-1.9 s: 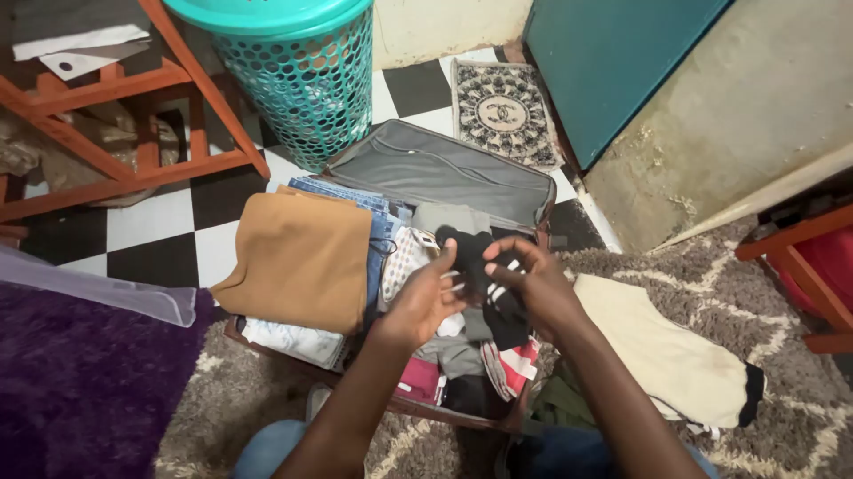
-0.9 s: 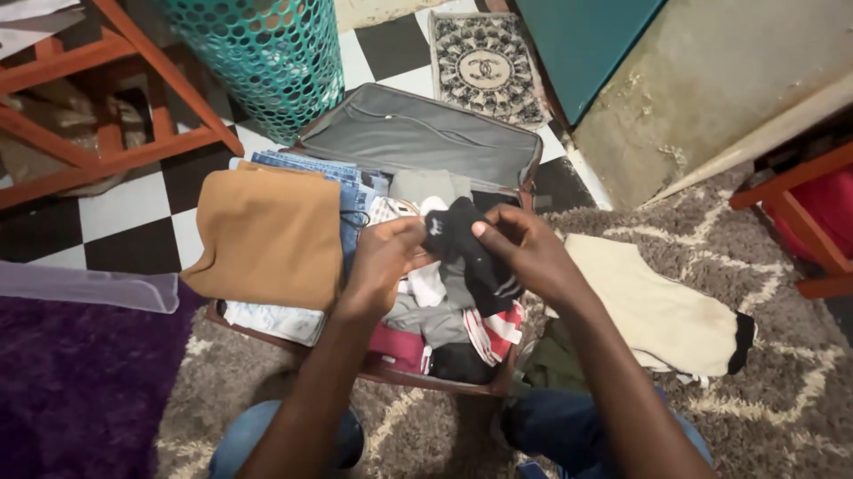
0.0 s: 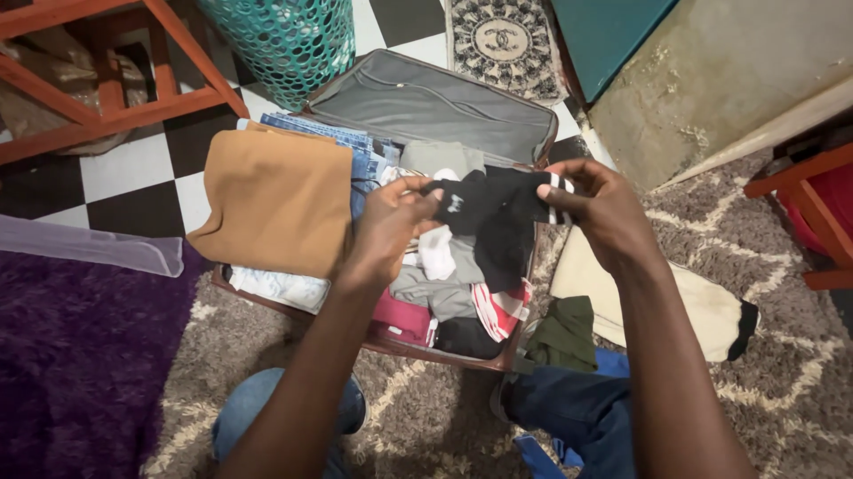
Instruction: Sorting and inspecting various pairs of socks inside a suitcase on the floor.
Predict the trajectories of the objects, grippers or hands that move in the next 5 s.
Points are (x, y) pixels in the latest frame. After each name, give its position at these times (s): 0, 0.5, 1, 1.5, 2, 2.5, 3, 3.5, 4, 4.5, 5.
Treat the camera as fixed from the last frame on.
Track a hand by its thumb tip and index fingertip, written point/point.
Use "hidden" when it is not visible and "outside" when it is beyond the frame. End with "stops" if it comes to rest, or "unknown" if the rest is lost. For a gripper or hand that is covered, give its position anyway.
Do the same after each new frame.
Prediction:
black sock with white stripes: (457, 204) (403, 167) (404, 210) (426, 194) (445, 187) stops
black sock with white stripes: (522, 197) (527, 181) (537, 217) (514, 212) (491, 207) (491, 207) (491, 207) (491, 207) (476, 206) (461, 179) (423, 224)
white ankle sock: (436, 246) (436, 246) (436, 246) (436, 246) (476, 242) (398, 193) (405, 166) (422, 147) (421, 172) stops
white ankle sock: hidden hidden hidden hidden hidden (439, 238) (456, 256) (480, 291) stops
left hand: (438, 196)/(437, 186) (350, 167)/(364, 163) (397, 162)/(406, 197) (446, 223)/(417, 200) (470, 244)/(465, 229) (361, 157)/(367, 149) (398, 134)/(387, 127) (421, 138)/(410, 130) (479, 222)/(450, 240) (470, 187)/(472, 198) (412, 175)/(416, 176)
right hand: (542, 195)/(547, 176) (585, 174)/(585, 167) (565, 163)/(565, 161) (441, 282)/(454, 246) (479, 235)/(491, 241) (430, 275)/(449, 257) (455, 281)/(475, 256) (492, 272)/(490, 265) (503, 223)/(520, 202) (484, 229)/(475, 206) (476, 320)/(436, 314)

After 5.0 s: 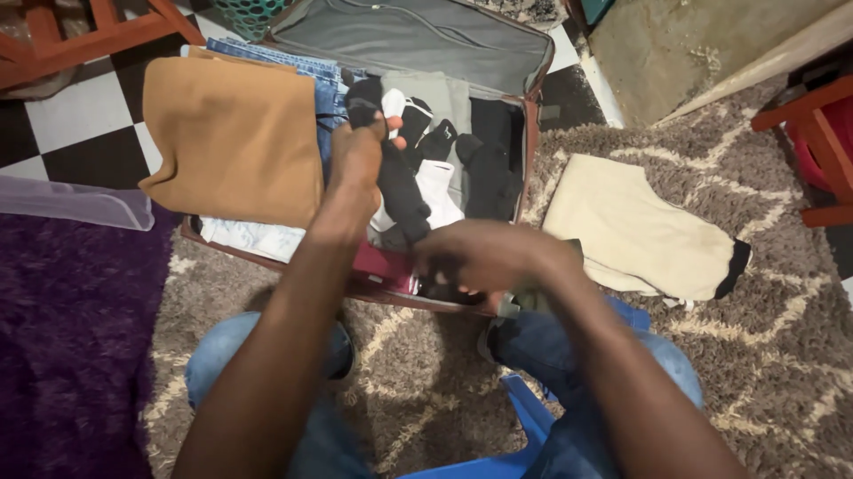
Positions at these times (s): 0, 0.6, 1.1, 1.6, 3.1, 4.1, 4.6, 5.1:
black sock with white stripes: (396, 173) (431, 205) (436, 216) stops
long plain black sock: (485, 176) (485, 176) (479, 186) (430, 135) (409, 121) (371, 152) (380, 162) (380, 162)
long black sock with logo: hidden hidden hidden hidden (491, 188) (499, 164) (480, 157) (501, 191)
left hand: (385, 116)/(389, 117) (415, 142)/(380, 108) (430, 120)/(425, 117) (397, 106)/(415, 110) (237, 101)/(267, 83) (443, 164)/(424, 159) (477, 172)/(466, 175) (474, 153)/(475, 146)
right hand: (457, 278)/(413, 273) (452, 179)/(450, 164) (478, 206)/(502, 172) (477, 148)/(481, 130) (596, 90)/(576, 85) (492, 196)/(512, 198) (488, 224)/(483, 177) (506, 159)/(507, 150)

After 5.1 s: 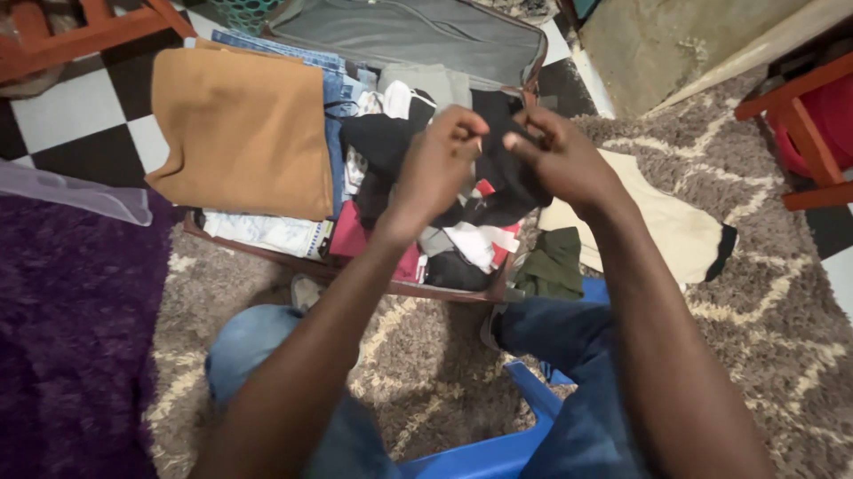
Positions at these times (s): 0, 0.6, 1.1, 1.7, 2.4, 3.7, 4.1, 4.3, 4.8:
black sock with white stripes: (421, 109) (421, 109) (421, 109) (421, 109) (421, 109) (445, 114) (430, 135) stops
black sock with white stripes: (444, 203) (444, 203) (444, 203) (444, 203) (444, 203) (439, 133) (381, 223) stops
white ankle sock: (396, 100) (396, 100) (396, 100) (396, 100) (396, 100) (408, 82) (403, 145) (406, 143) (413, 127)
white ankle sock: (477, 242) (477, 242) (477, 242) (477, 242) (477, 242) (516, 75) (455, 130) (455, 130) (477, 111)
long plain black sock: (378, 149) (378, 149) (378, 149) (378, 149) (378, 149) (451, 112) (429, 208) stops
long black sock with logo: (504, 180) (503, 170) (465, 156) (427, 158) (483, 140) (470, 117) hidden hidden hidden
left hand: (478, 142)/(478, 136) (461, 130)/(467, 124) (366, 104)/(380, 97) (247, 78)/(261, 70) (394, 103)/(406, 102) (421, 173)/(408, 120) (371, 176)/(367, 163) (374, 172)/(366, 155) (386, 143)/(381, 117)
right hand: (509, 148)/(510, 139) (487, 126)/(474, 146) (502, 176)/(527, 182) (542, 210)/(549, 208) (523, 146)/(528, 143) (460, 156)/(481, 93) (438, 246)/(428, 177) (455, 240)/(438, 198) (452, 139)/(475, 140)

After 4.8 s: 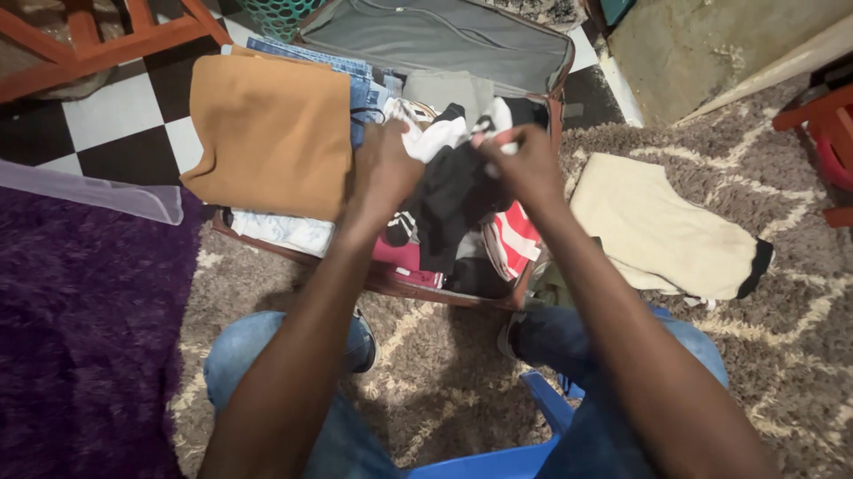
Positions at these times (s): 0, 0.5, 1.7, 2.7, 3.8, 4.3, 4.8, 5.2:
white ankle sock: (433, 137) (431, 99) (457, 187) (435, 129) (455, 244) (439, 327) (495, 287) (463, 279)
white ankle sock: (496, 122) (467, 150) (480, 138) (519, 177) (551, 332) (472, 274) (512, 309) (503, 296)
left hand: (408, 152)/(403, 128) (412, 131)/(436, 116) (459, 136)/(462, 130) (438, 162)/(423, 146) (387, 250)/(397, 218) (402, 242)/(443, 216) (478, 332)/(472, 272) (463, 290)/(465, 271)
right hand: (470, 149)/(494, 150) (446, 180)/(436, 168) (465, 228)/(460, 213) (539, 130)/(522, 133) (538, 279)/(533, 263) (448, 298)/(460, 282) (537, 246)/(513, 234) (521, 239)/(506, 233)

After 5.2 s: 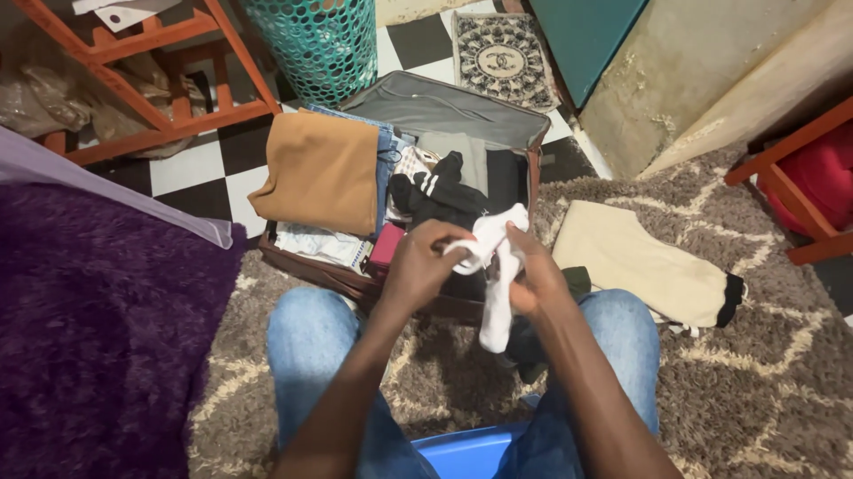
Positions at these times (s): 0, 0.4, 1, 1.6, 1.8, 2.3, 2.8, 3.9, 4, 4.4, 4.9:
white ankle sock: (467, 253) (458, 253) (463, 247) (468, 258) (475, 270) (478, 269) (475, 259) (481, 237) (480, 224) (485, 256) (484, 259)
white ankle sock: (500, 279) (495, 253) (504, 259) (481, 261) (487, 274) (490, 275) (482, 256) (483, 241) (483, 228) (487, 243) (486, 250)
left hand: (465, 250)/(467, 238) (449, 232)/(440, 231) (459, 235)/(455, 231) (465, 231)/(467, 229) (472, 234)/(473, 229) (464, 232)/(468, 230) (466, 236)/(469, 230) (503, 261)/(515, 240) (507, 268)/(516, 243) (468, 247)/(476, 225) (459, 228)/(464, 215)
right hand: (510, 228)/(499, 228) (499, 236)/(499, 223) (509, 234)/(503, 220) (473, 243)/(480, 228) (476, 244)/(487, 233) (484, 244)/(487, 238) (478, 239)/(481, 232) (502, 248)/(503, 250) (514, 243)/(512, 243) (490, 247)/(485, 231) (505, 232)/(489, 217)

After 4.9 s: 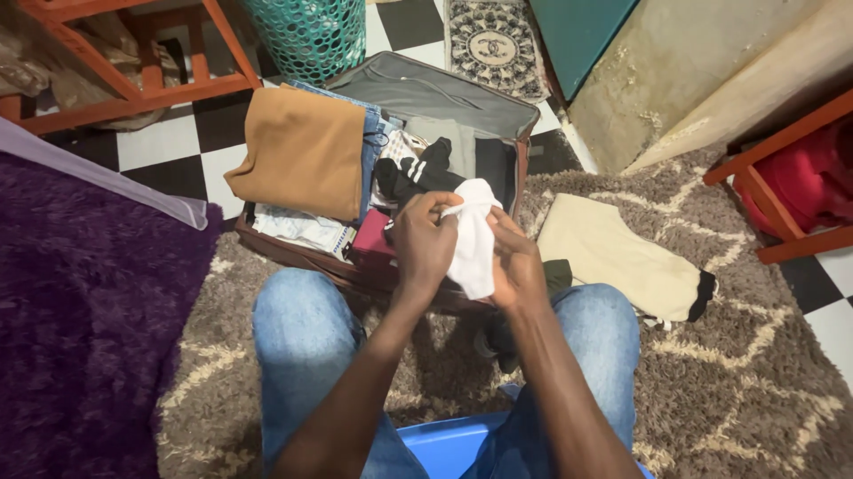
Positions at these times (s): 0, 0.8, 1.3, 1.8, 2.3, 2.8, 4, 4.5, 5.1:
white ankle sock: (472, 246) (423, 183) (502, 193) (500, 184) (464, 242) (499, 192) (513, 228) (530, 225) (519, 234)
white ankle sock: (475, 237) (423, 183) (506, 183) (500, 177) (466, 242) (499, 192) (513, 228) (530, 225) (519, 234)
left hand: (448, 214)/(454, 201) (456, 222)/(466, 221) (476, 219)/(476, 200) (484, 240)/(486, 224) (469, 211)/(463, 201) (511, 258)/(511, 242) (544, 297)/(545, 287) (474, 220)/(471, 218) (494, 217)/(487, 231)
right hand: (494, 220)/(479, 204) (466, 220)/(449, 217) (563, 196)/(498, 183) (570, 200)/(522, 188) (486, 238)/(466, 222) (483, 233)/(481, 211) (493, 192)/(480, 178) (496, 184)/(490, 172) (500, 188)/(497, 160)

